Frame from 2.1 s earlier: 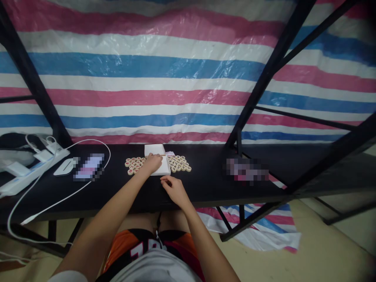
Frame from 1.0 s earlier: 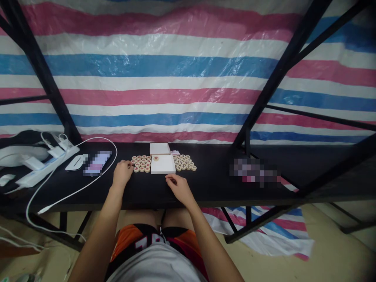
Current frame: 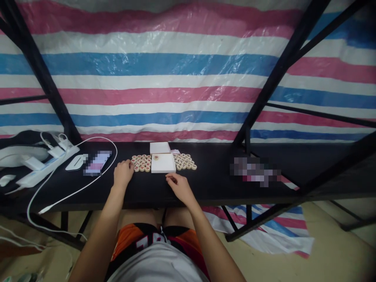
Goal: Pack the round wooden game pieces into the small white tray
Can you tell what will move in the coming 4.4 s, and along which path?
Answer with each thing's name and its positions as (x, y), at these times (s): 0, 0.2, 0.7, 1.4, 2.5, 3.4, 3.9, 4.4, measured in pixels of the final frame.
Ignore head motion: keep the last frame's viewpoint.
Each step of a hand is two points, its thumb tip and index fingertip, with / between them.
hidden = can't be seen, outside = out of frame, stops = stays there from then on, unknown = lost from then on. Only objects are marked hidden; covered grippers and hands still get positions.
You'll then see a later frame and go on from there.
round wooden piece with red character: (156, 157) (156, 157) (158, 155) (159, 152) (131, 171) stops
left hand: (132, 165)/(132, 166) (133, 164)/(133, 163) (162, 157)/(164, 154) (159, 156)/(161, 153) (132, 173)/(134, 172) (133, 174)/(135, 172) (150, 177)/(153, 173) (154, 178)/(158, 171)

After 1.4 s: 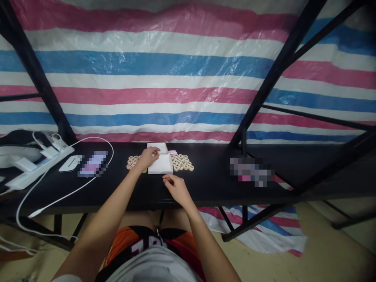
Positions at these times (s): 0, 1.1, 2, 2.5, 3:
round wooden piece with red character: (156, 153) (127, 171) stops
left hand: (155, 156)/(158, 153) (128, 174)/(130, 173) (129, 175)/(131, 173) (146, 178)/(150, 174) (151, 179)/(154, 172)

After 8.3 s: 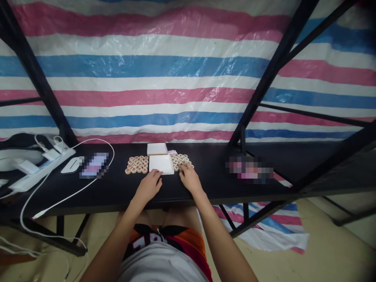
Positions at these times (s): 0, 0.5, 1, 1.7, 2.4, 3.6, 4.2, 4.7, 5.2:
round wooden piece with dark character: hidden (176, 168) (176, 168) (178, 167) (168, 170) stops
round wooden piece with dark character: hidden hidden hidden hidden hidden hidden (179, 166) (164, 169) (163, 171)
right hand: (182, 171)/(178, 167) (179, 171)/(178, 171) (177, 173)/(173, 168) (178, 169)/(176, 168) (167, 171)/(167, 173) (181, 169)/(179, 168) (180, 169)/(179, 169) (166, 170)/(164, 171) (164, 175)/(162, 172)

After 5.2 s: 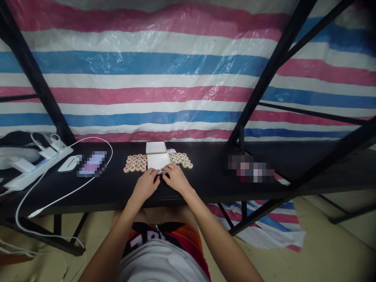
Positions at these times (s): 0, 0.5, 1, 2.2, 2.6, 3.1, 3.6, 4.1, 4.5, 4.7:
round wooden piece with dark character: hidden hidden hidden hidden (179, 164) (157, 168) (160, 169) stops
round wooden piece with dark character: (190, 165) (190, 165) (190, 165) (190, 165) (190, 165) (190, 165) (190, 165) (188, 164) (156, 167) (151, 169)
left hand: (158, 178)/(160, 172) (158, 178)/(160, 172) (158, 178)/(160, 172) (158, 177)/(160, 172) (157, 177)/(160, 171) (154, 175)/(156, 170) (154, 176)/(157, 172) (153, 175)/(155, 170) (150, 175)/(151, 166) (150, 174)/(150, 165)
right hand: (163, 173)/(161, 171) (164, 173)/(162, 171) (164, 173)/(162, 171) (182, 169)/(180, 165) (180, 168)/(178, 166) (159, 170)/(156, 170) (169, 168)/(166, 164) (187, 168)/(186, 164) (156, 169)/(156, 168) (152, 171)/(151, 171)

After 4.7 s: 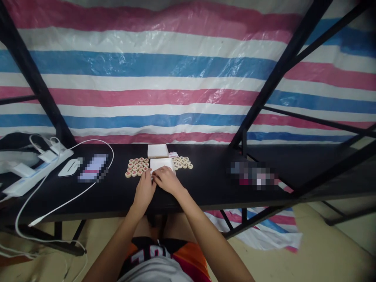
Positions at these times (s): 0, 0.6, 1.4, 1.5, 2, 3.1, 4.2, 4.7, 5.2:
round wooden piece with dark character: hidden hidden (178, 166) (175, 165) (167, 168) (171, 170) stops
round wooden piece with dark character: hidden hidden hidden hidden hidden (187, 164) (168, 170) stops
round wooden piece with dark character: hidden hidden hidden hidden hidden hidden (181, 167) (163, 171) (163, 171)
left hand: (153, 180)/(153, 170) (154, 180)/(155, 174) (157, 182)/(160, 176) (157, 182)/(160, 176) (158, 183)/(161, 177) (156, 180)/(158, 176) stops
right hand: (154, 176)/(154, 175) (160, 172)/(156, 171) (179, 168)/(178, 167) (176, 167)/(174, 166) (170, 172)/(166, 169) (187, 170)/(186, 163) (180, 167)/(181, 167) (164, 172)/(163, 173) (165, 173)/(164, 172)

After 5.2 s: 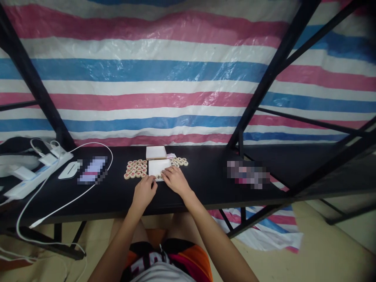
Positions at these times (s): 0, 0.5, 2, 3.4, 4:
round wooden piece with dark character: hidden hidden (179, 165) (160, 172) (159, 172)
right hand: (163, 174)/(162, 174) (182, 168)/(183, 163) (180, 168)/(177, 164) (161, 173)/(160, 175) (170, 168)/(166, 167)

